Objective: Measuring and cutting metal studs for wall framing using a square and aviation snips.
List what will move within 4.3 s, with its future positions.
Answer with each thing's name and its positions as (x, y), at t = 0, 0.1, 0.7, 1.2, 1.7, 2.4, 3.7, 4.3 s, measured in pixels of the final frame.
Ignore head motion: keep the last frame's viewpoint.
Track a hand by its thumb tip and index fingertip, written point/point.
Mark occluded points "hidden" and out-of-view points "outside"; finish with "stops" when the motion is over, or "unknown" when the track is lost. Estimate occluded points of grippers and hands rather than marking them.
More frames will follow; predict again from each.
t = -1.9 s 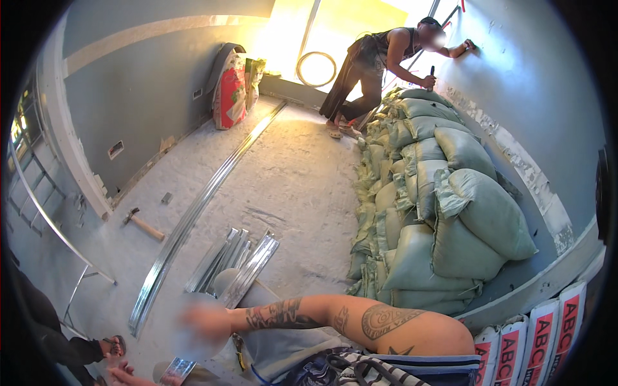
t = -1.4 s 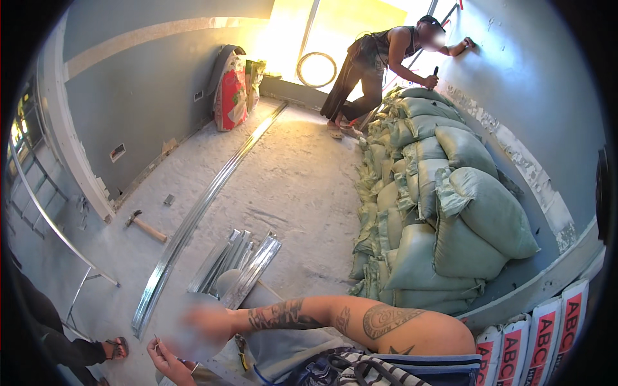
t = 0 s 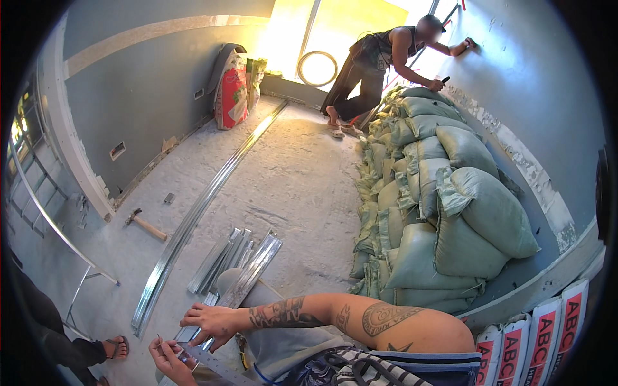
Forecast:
silver metal stud channel: (225, 305) (225, 305) (226, 305) (226, 304) (225, 304) (225, 305) (225, 302) (196, 346)
steel try square: (209, 361) (209, 361) (209, 360) (209, 360) (209, 360) (210, 360) (208, 357) (208, 348)
short yellow pencil: (161, 343) (161, 342) (162, 343) (162, 343) (162, 343) (161, 343) (160, 339) (192, 356)
left hand: (162, 343)/(159, 337) (162, 343)/(160, 337) (162, 343)/(160, 337) (163, 343)/(161, 338) (162, 343)/(161, 337) (162, 343)/(160, 337) (162, 340)/(158, 333) (193, 357)/(189, 353)
right hand: (216, 353)/(191, 348) (216, 353)/(191, 348) (217, 353)/(192, 347) (216, 352)/(192, 346) (216, 352)/(192, 347) (216, 353)/(193, 347) (216, 350)/(193, 344) (220, 338)/(196, 336)

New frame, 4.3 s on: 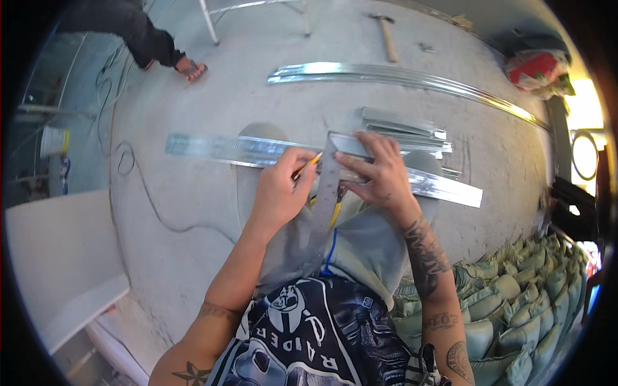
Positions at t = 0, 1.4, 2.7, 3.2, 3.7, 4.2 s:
silver metal stud channel: (323, 160) (313, 162) (314, 165) (308, 165) (336, 168) (441, 101)
steel try square: (329, 176) (308, 187) (309, 192) (337, 186) (331, 194) (165, 244)
short yellow pencil: (309, 164) (294, 166) (296, 169) (296, 212) (269, 201) (137, 224)
left hand: (310, 166)/(310, 159) (307, 162)/(304, 159) (309, 161)/(304, 158) (305, 230)/(296, 208) (281, 216)/(267, 192) (198, 214)/(152, 186)
right hand: (348, 183)/(338, 156) (343, 184)/(333, 157) (338, 183)/(329, 157) (337, 184)/(328, 158) (335, 189)/(341, 162) (430, 118)/(448, 94)

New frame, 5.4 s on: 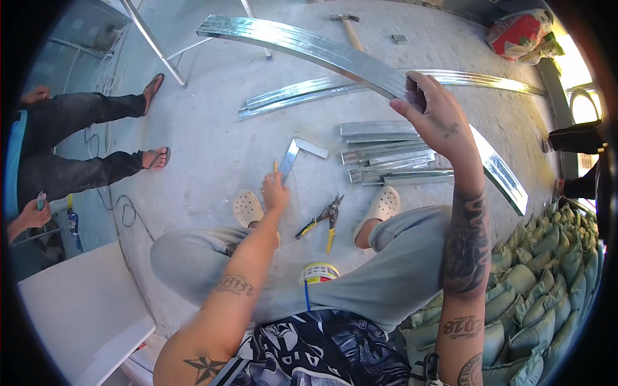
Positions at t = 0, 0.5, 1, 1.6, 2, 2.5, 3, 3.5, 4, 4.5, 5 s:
silver metal stud channel: (390, 84) (382, 83) (400, 111) (365, 113) (338, 94) (323, 94) (333, 88) (340, 101) (356, 114) stops
yellow-handled aviation snips: (325, 218) (325, 217) (340, 213) (300, 231) (248, 197) (299, 226) (295, 236) (283, 217) (289, 254) (289, 291) (297, 225)
left hand: (287, 190)/(282, 177) (304, 218)/(304, 215) (319, 190)/(317, 191) (271, 167)/(286, 169) (279, 173)/(278, 154) (308, 178)/(316, 183) (306, 185)/(312, 193) (292, 171)/(297, 185) (294, 203)/(304, 199) (301, 224)/(310, 217) (295, 189)/(300, 200)
right hand: (395, 104)/(409, 81) (392, 101)/(397, 91) (372, 108)/(387, 104) (347, 122)/(365, 110) (341, 114)/(357, 96) (334, 117)/(352, 99) (344, 110)/(359, 96) (343, 114)/(364, 109) (345, 124)/(366, 118) stops

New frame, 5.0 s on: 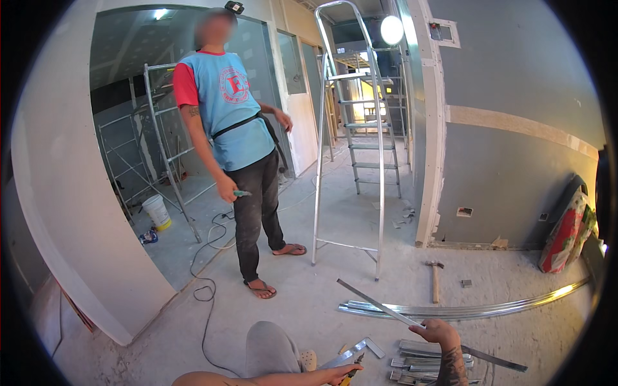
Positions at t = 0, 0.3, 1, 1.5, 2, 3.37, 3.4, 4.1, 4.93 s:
silver metal stud channel: (417, 325) (417, 326) (419, 329) (415, 317) (450, 266) (409, 311) stops
yellow-handled aviation snips: (351, 372) (352, 372) (352, 377) (365, 371) (368, 371) (376, 347) (376, 347) (381, 349) (381, 347)
left hand: (353, 366)/(350, 377) (362, 367)/(357, 379) (365, 373)/(356, 382) (363, 381)/(362, 381) (361, 383)/(360, 383) (357, 374)/(368, 346) (357, 374)/(368, 346) (361, 378)/(376, 345) (364, 371)/(370, 351)
right hand: (410, 328)/(424, 332) (409, 327)/(424, 332) (410, 329)/(422, 332) (409, 322)/(422, 321) (446, 295)/(459, 282) (408, 320)/(422, 317) stops

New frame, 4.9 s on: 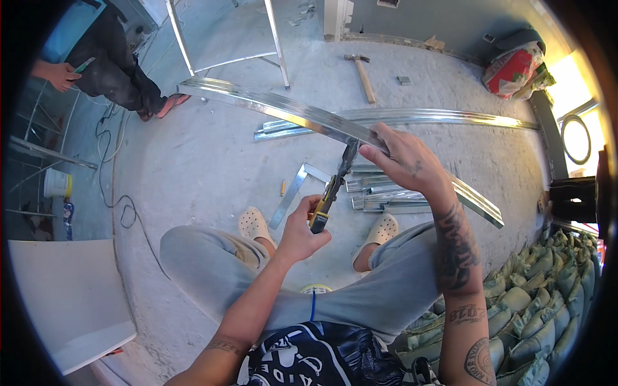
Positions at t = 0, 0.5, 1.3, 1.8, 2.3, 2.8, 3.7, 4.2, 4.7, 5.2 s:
silver metal stud channel: (354, 133) (352, 133) (348, 135) (349, 136) (389, 115) (374, 122) (389, 115) (361, 140) (358, 141) (356, 141)
yellow-handled aviation snips: (333, 187) (329, 188) (326, 185) (327, 183) (333, 189) (318, 122) (338, 186) (338, 191) stops
left hand: (325, 229)/(320, 197) (322, 229)/(318, 200) (323, 215)/(315, 203) (326, 208)/(315, 207) (322, 221)/(310, 204) (317, 189)/(320, 160) (328, 222)/(323, 180) (335, 234)/(329, 188) (334, 236)/(331, 191) (330, 228)/(327, 200)
right hand: (363, 151)/(379, 141) (359, 152)/(376, 143) (354, 152)/(371, 143) (355, 153)/(372, 148) (388, 132)/(395, 112) (384, 116)/(368, 110) (402, 139)/(409, 120) (372, 159)/(386, 153) (366, 157)/(385, 155) (365, 159)/(384, 154)

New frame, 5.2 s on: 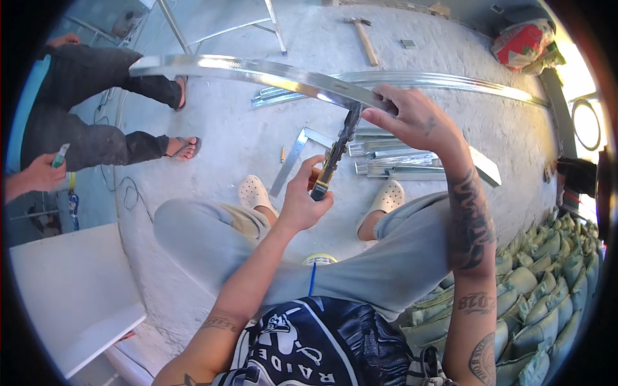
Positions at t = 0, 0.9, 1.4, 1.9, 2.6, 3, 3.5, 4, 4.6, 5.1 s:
silver metal stud channel: (354, 96) (353, 101) (368, 111) (344, 146) (373, 134) (358, 153) (356, 168) (353, 175) (345, 178) (342, 176)
yellow-handled aviation snips: (335, 154) (336, 151) (298, 132) (291, 123) (317, 219) (319, 217) (321, 224) (320, 228) (314, 223) (311, 219)
left hand: (331, 193)/(327, 163) (338, 179)/(325, 180) (290, 167)/(271, 126) (286, 167)/(270, 120) (303, 267)/(304, 207) (310, 269)/(319, 229) (305, 279)/(316, 245) (306, 278)/(312, 250) (305, 263)/(297, 241) (307, 253)/(295, 235)
right hand: (364, 116)/(386, 111) (361, 114)/(379, 112) (378, 137)/(381, 119) (363, 185)/(351, 158) (387, 172)/(372, 139) (381, 183)/(359, 143) (372, 201)/(325, 139) (372, 202)/(324, 142) (363, 205)/(317, 147) (362, 201)/(319, 149)

